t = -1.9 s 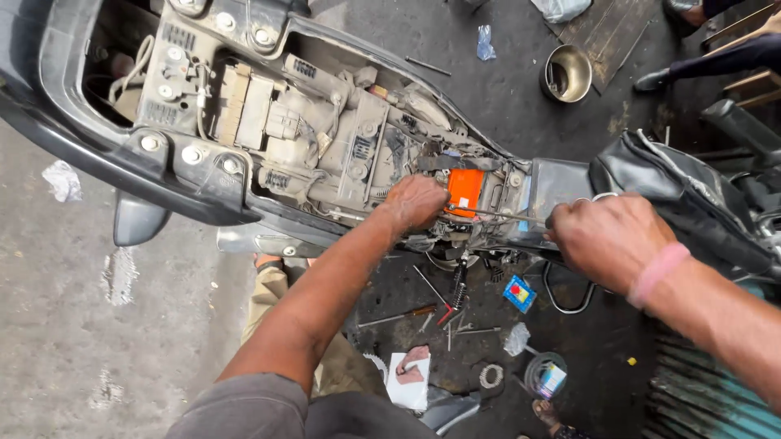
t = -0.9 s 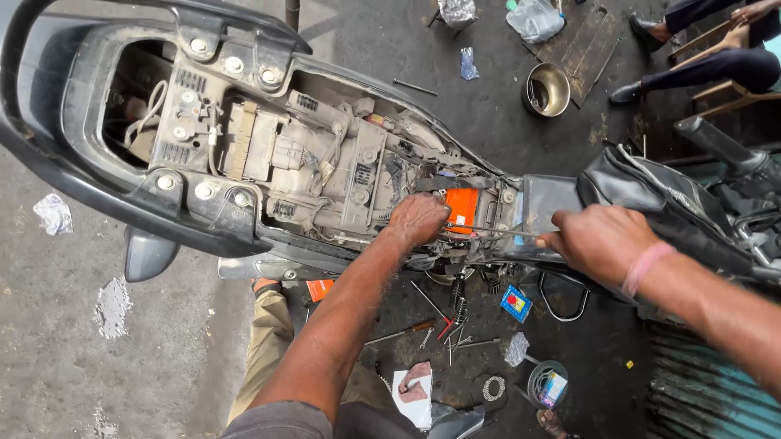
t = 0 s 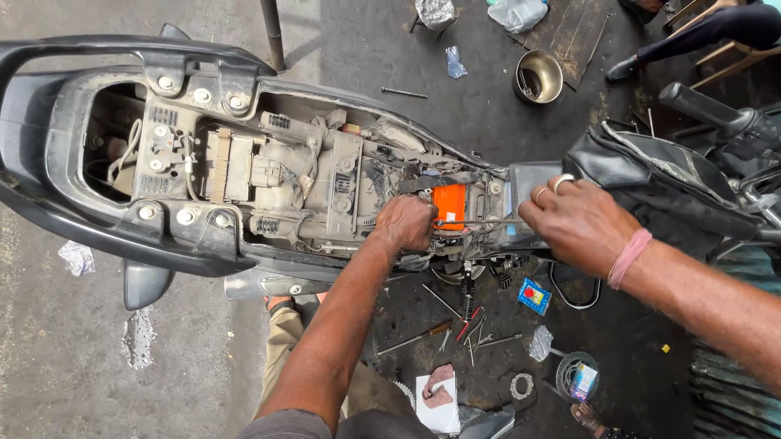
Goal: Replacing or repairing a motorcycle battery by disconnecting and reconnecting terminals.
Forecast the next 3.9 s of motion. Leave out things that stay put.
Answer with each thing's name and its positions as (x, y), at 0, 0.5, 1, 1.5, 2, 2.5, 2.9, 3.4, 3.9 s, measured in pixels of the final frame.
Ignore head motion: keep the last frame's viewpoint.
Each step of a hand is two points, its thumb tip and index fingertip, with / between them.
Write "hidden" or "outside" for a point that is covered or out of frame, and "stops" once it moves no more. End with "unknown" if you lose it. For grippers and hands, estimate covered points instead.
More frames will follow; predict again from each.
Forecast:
long green-handled screwdriver: (515, 221) (513, 229) (508, 229) (501, 226) (500, 228) (543, 226) (588, 230) (605, 226) (526, 366)
black rubber battery strap: (430, 182) (430, 182) (430, 182) (430, 182) (430, 182) (430, 182) (430, 182) (430, 182) (470, 187)
battery cable with red terminal cap: hidden hidden hidden hidden hidden hidden (428, 234) (436, 233) (404, 234)
left hand: (423, 230)/(426, 222) (426, 231)/(425, 223) (426, 230)/(426, 225) (427, 230)/(432, 222) (427, 233)/(431, 226) (437, 233)/(438, 225) (454, 242)/(451, 230) (462, 236)/(457, 226) (445, 194)/(438, 191)
right hand: (550, 225)/(541, 212) (545, 232)/(550, 226) (540, 233)/(537, 219) (530, 224)/(539, 221) (526, 222)/(530, 213) (536, 212)/(534, 206) (610, 217)/(573, 213) (607, 181)/(584, 184) (505, 350)/(501, 350)

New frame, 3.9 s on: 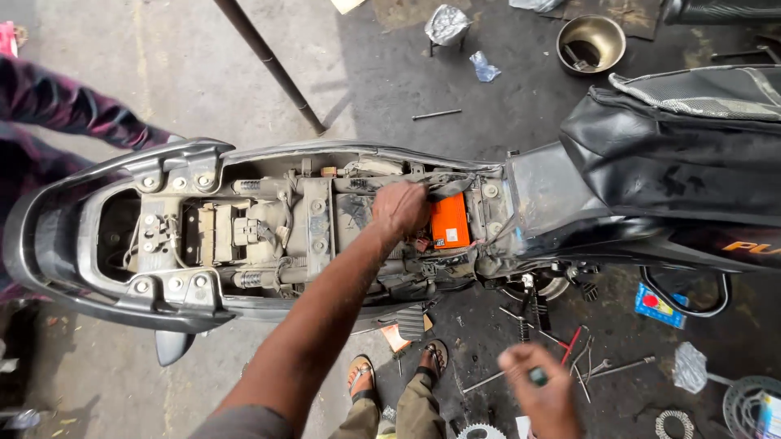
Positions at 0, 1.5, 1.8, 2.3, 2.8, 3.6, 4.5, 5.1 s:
long green-handled screwdriver: (536, 374) (380, 291) (419, 282) (422, 255) (450, 272) (426, 223) (421, 194) (434, 201)
left hand: (417, 203)/(412, 202) (368, 245)/(403, 268) (392, 232)/(402, 229) (384, 197)/(385, 192) (376, 197)/(381, 191) (392, 197)/(389, 192) (378, 198)/(387, 194) (375, 204)/(388, 198)
right hand: (504, 358)/(506, 359) (358, 297)/(369, 288) (398, 278)/(403, 278) (401, 252)/(408, 240) (386, 234)/(407, 199) (409, 218)/(418, 219) (406, 198)/(409, 196) (414, 205)/(415, 199)

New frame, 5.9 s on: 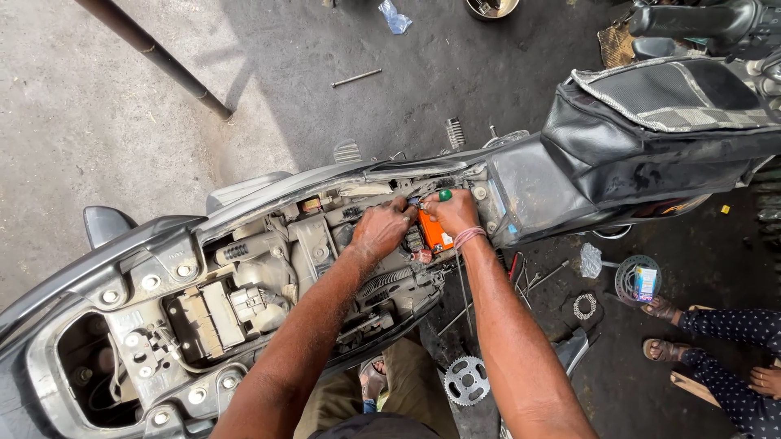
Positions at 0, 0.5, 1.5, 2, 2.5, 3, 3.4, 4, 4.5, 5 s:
long green-handled screwdriver: (445, 196) (461, 196) (499, 212) (501, 213) (486, 206) (463, 206) (451, 204) (456, 204) (463, 207) (470, 213)
left hand: (400, 222)/(409, 212) (401, 223)/(418, 207) (397, 226)/(420, 207) (395, 227)/(419, 207) (399, 227)/(407, 210) (402, 225)/(408, 211) (402, 226)/(407, 209) (387, 213)/(399, 197) (397, 213)/(399, 208) (397, 212)/(396, 205)
right hand: (427, 205)/(428, 203) (437, 190)/(445, 193) (567, 196)/(535, 204) (572, 197)/(537, 207) (483, 210)/(471, 192) (489, 214)/(493, 187) (473, 209)/(483, 199) (490, 216)/(483, 191) (494, 216)/(499, 210) (502, 222)/(500, 202)

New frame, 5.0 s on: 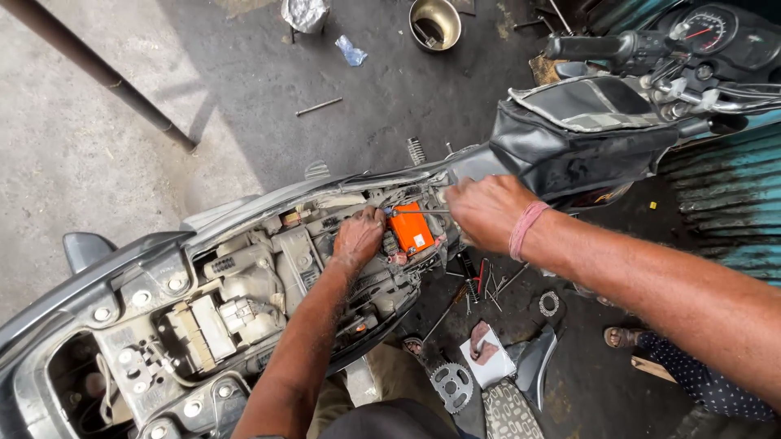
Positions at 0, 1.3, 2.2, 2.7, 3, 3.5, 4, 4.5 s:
long green-handled screwdriver: (442, 212) (439, 209) (446, 187) (466, 201) (480, 189) (448, 193) (403, 207) (446, 232)
left hand: (375, 226)/(374, 220) (376, 231)/(376, 221) (368, 231)/(369, 222) (379, 249)/(381, 233) (373, 248)/(375, 236) (372, 236)/(373, 226) (470, 215)/(465, 203) (468, 229)/(461, 223)
right hand: (470, 217)/(465, 200) (451, 230)/(468, 208) (427, 184)/(431, 187) (473, 176)/(488, 176) (501, 198)/(456, 207) (483, 175)/(442, 190) (448, 209)/(438, 211) (504, 252)/(518, 253)

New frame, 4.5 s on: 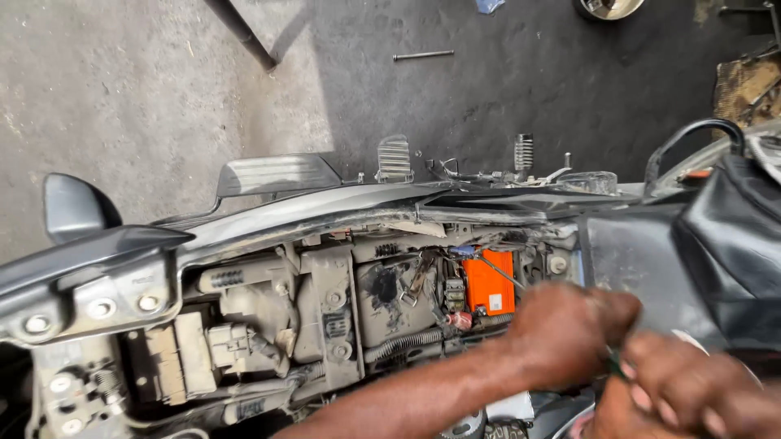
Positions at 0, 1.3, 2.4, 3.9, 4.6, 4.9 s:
long green-handled screwdriver: (574, 323) outside (581, 411) (526, 386) (512, 354) (515, 342)
battery cable with red terminal cap: (460, 320) (460, 320) (460, 320) (516, 340) (499, 337) (491, 326)
left hand: (615, 341)/(608, 328) (502, 321)/(506, 312) outside (493, 349)/(507, 335) (464, 329)/(479, 312) (469, 328)/(483, 316)
right hand: (677, 421)/(695, 425) outside outside (519, 377)/(512, 371) (505, 337)/(499, 318) (495, 332)/(493, 318)

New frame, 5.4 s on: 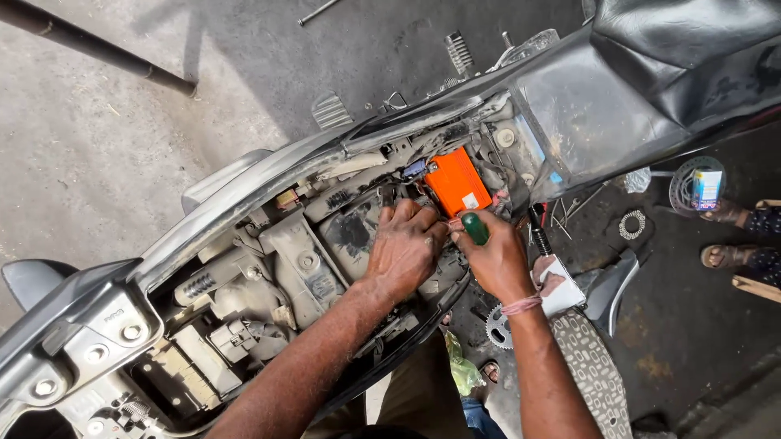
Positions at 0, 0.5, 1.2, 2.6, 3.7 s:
long green-handled screwdriver: (476, 229) (479, 229) (549, 275) (468, 246) outside
left hand: (440, 243)/(443, 232) (449, 235)/(454, 220) (468, 234)/(470, 214) (460, 240)/(470, 213) (438, 189)/(421, 171)
right hand: (452, 238)/(456, 222) (462, 228)/(472, 217) (530, 254)/(531, 247) (464, 251)/(472, 217) outside

